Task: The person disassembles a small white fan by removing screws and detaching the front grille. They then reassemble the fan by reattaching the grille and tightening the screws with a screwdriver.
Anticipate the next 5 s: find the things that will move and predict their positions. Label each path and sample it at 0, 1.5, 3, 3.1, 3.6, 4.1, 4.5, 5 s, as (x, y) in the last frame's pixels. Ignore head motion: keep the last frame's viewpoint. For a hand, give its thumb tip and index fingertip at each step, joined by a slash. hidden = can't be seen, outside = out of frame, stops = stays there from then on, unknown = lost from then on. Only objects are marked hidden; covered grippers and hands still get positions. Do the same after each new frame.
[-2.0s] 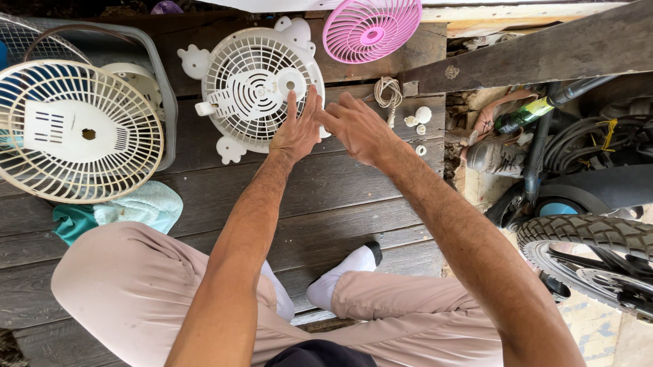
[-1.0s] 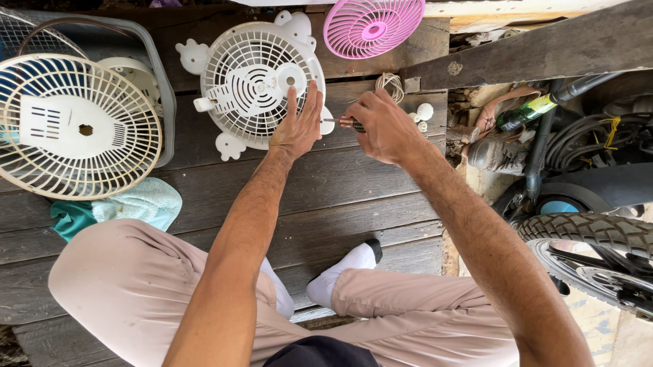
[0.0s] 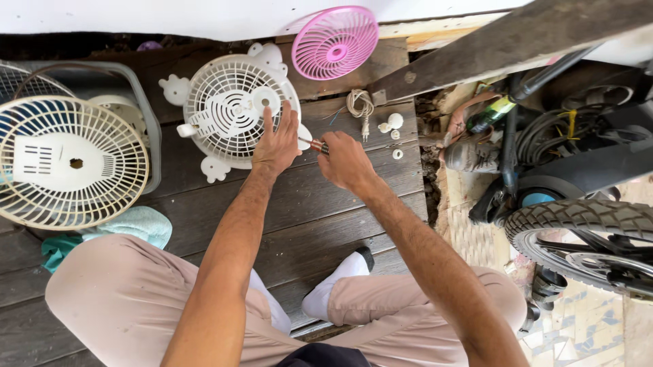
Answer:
small white fan housing with grille: (240, 110) (255, 111) stops
screwdriver with red, black and white handle: (321, 147) (397, 249) (266, 339) (266, 349) (310, 293) (339, 274) (359, 275) (451, 270)
left hand: (297, 153)/(289, 117) (370, 219)/(388, 202) (117, 344)/(131, 296) (113, 341)/(128, 292) (186, 271)/(187, 233) (204, 230)/(212, 211) (204, 213)/(224, 195) (394, 310)/(398, 256)
right hand: (322, 156)/(324, 143) (388, 275)/(366, 246) outside/(154, 303) outside/(140, 320) (265, 309)/(209, 244) (293, 282)/(237, 212) (318, 279)/(256, 204) (432, 276)/(367, 169)

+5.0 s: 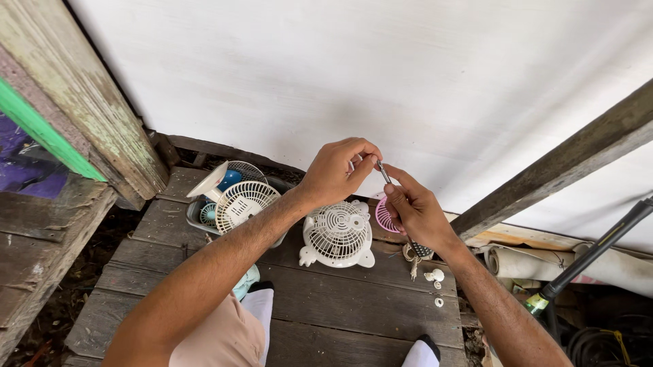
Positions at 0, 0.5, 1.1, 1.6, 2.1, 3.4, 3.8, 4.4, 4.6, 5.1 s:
small white fan housing with grille: (338, 233) (338, 233) (338, 233) (338, 233) (338, 226) (338, 233) (364, 207) (393, 161) (400, 151) (411, 159)
screwdriver with red, black and white handle: (400, 209) (398, 195) (396, 188) (400, 196) (405, 248) (378, 260) (418, 230) (497, 170) (518, 159) (589, 142)
left hand: (374, 159)/(377, 158) (376, 164)/(381, 161) (378, 168)/(382, 166) (366, 164)/(371, 166) (334, 230)/(334, 210) (324, 234)/(332, 188) (345, 226)/(336, 169) (386, 213)/(365, 127) (394, 205)/(381, 109) (500, 130)/(500, 87)
right hand: (389, 190)/(379, 168) (388, 191)/(382, 166) (389, 193)/(387, 174) (388, 195)/(383, 187) (387, 227)/(387, 229) (364, 239)/(369, 244) (396, 213)/(403, 215) (458, 154)/(471, 153) (476, 137)/(488, 134) (532, 104)/(534, 110)

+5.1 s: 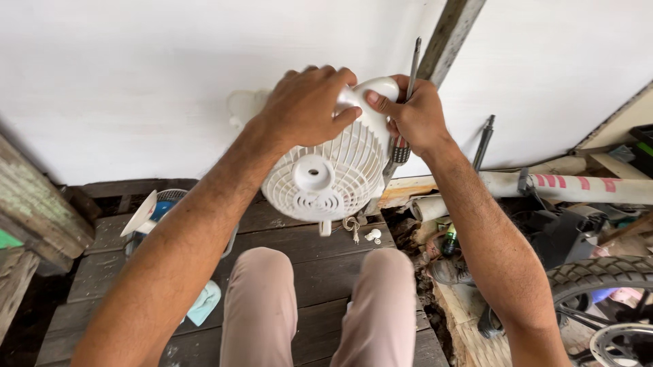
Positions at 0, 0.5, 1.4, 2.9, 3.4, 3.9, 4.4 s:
small white fan housing with grille: (321, 158) (340, 203) (344, 289) (343, 279) (342, 279) (341, 280) (348, 219)
screwdriver with red, black and white handle: (407, 110) (431, 169) (430, 251) (408, 241) (420, 208) (425, 207) (427, 174)
left hand: (357, 117)/(348, 90) (405, 154)/(386, 152) (390, 239)/(382, 237) (384, 228)/(385, 230) (379, 220)/(385, 220) (378, 217)/(372, 219) (373, 152)/(361, 159)
right hand: (368, 96)/(373, 99) (408, 144)/(402, 152) (415, 234)/(419, 227) (422, 253)/(414, 241) (421, 208)/(427, 201) (426, 203)/(428, 200) (434, 174)/(442, 168)

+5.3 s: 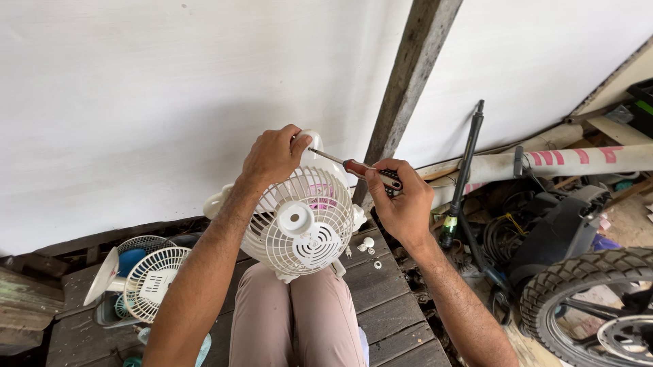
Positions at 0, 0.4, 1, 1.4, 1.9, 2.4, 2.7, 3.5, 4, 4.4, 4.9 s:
screwdriver with red, black and white handle: (363, 171) (356, 172) (358, 167) (350, 168) (357, 157) (350, 160) (343, 159) (362, 163) (361, 163) (354, 171) (364, 167)
left hand: (310, 137)/(301, 142) (307, 137)/(300, 143) (310, 136)/(299, 151) (313, 137)/(302, 148) (310, 138)/(297, 149) (313, 139)/(301, 153) (313, 138)/(303, 151) (319, 137)/(307, 149) (319, 136)/(307, 149) (321, 138)/(308, 150) (329, 147)/(312, 157)
right hand: (372, 172)/(380, 168) (363, 172)/(371, 168) (364, 166)/(372, 162) (347, 177)/(362, 178) (370, 147)/(362, 171) (360, 171)/(348, 156) (360, 161)/(338, 152) (367, 173)/(371, 160) (363, 174)/(369, 160) (358, 183)/(369, 178) (372, 170)/(371, 172)

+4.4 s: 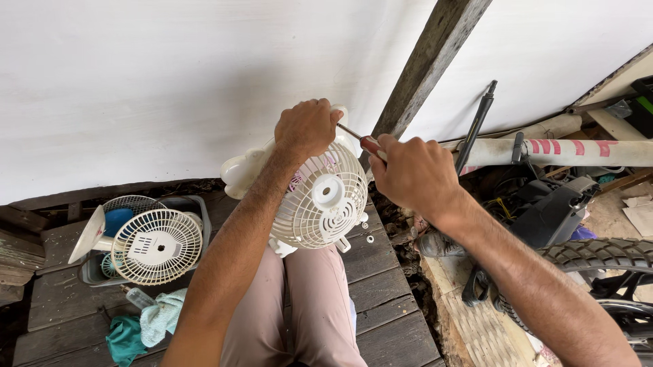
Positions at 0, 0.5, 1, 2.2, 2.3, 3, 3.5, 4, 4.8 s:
small white fan housing with grille: (311, 188) (316, 195) (314, 195) (316, 199) (316, 197) (319, 202) (319, 204) (320, 200) (319, 208)
screwdriver with red, black and white handle: (373, 148) (386, 145) (382, 150) (388, 163) (393, 163) (401, 168) (395, 167) (401, 170) (401, 179)
left hand: (338, 110)/(323, 122) (346, 121)/(327, 130) (340, 117)/(321, 125) (354, 127)/(337, 132) (353, 125)/(337, 129) (359, 122)/(340, 135) (357, 129)/(340, 135) (359, 124)/(341, 128) (362, 137)/(343, 140)
right hand: (378, 162)/(388, 157) (394, 149)/(391, 151) (386, 162)/(389, 139) (404, 181)/(391, 150) (405, 164)/(382, 146) (411, 171)/(396, 161) (405, 188)/(396, 157) (401, 180)/(392, 153) (406, 187)/(391, 169)

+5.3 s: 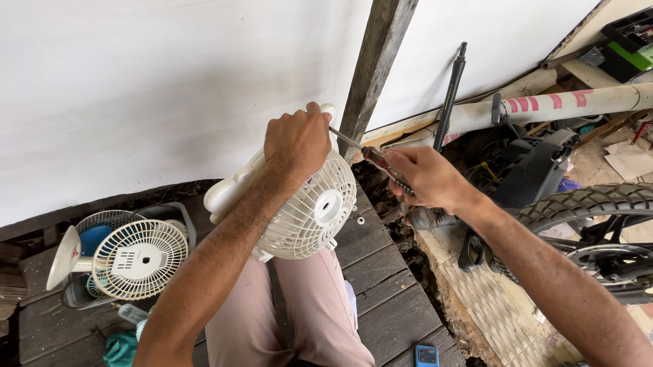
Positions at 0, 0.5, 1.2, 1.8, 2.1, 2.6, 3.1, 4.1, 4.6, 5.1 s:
screwdriver with red, black and white handle: (377, 159) (366, 151) (369, 147) (358, 141) (361, 144) (362, 137) (362, 136) (371, 117) (412, 113) (396, 126)
left hand: (327, 120)/(311, 132) (321, 112)/(304, 125) (321, 110)/(305, 125) (310, 105)/(297, 120) (307, 105)/(295, 122) (307, 103)/(294, 117) (304, 105)/(294, 119) (314, 106)/(302, 119) (299, 105)/(291, 115) (307, 109)/(295, 123)
right hand: (387, 160)/(382, 176) (374, 161)/(361, 148) (383, 160)/(360, 159) (377, 155)/(358, 143) (369, 175)/(379, 128) (362, 160)/(376, 123) (368, 147)/(378, 110) (361, 132)/(367, 104) (424, 118)/(446, 91) (394, 133)/(432, 108)

